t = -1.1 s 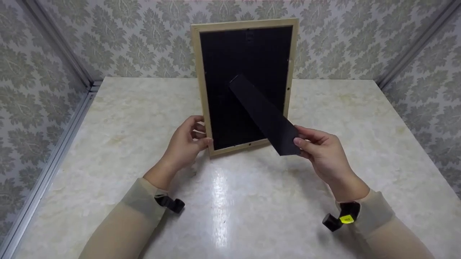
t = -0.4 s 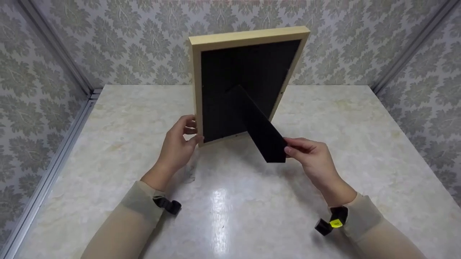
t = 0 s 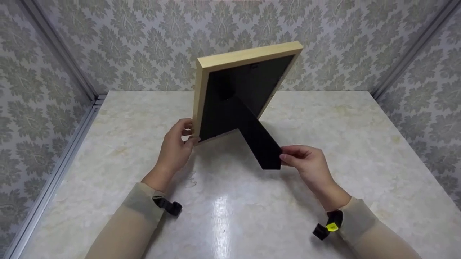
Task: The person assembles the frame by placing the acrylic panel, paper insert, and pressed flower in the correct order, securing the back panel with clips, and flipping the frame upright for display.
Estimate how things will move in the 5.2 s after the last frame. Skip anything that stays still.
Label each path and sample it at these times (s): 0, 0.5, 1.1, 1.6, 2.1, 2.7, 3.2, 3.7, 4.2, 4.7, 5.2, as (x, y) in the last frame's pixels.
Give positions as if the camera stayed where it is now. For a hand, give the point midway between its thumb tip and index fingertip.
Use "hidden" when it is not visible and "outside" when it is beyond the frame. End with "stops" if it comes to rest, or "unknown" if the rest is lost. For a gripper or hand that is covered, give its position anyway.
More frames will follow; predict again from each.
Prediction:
wooden picture frame with pressed flowers: (241, 95) (238, 102) (239, 107) (240, 107) (247, 106) (262, 117) (262, 122) (262, 122) (262, 122) (269, 116) (272, 104)
left hand: (194, 129) (192, 133) (191, 134) (192, 135) (200, 148) (228, 169) (227, 162) (211, 108) (222, 115) (219, 118) (214, 124)
right hand: (276, 152) (271, 159) (269, 163) (301, 99) (295, 70) (292, 57) (316, 63) (300, 135) (295, 129) (315, 109) (327, 80)

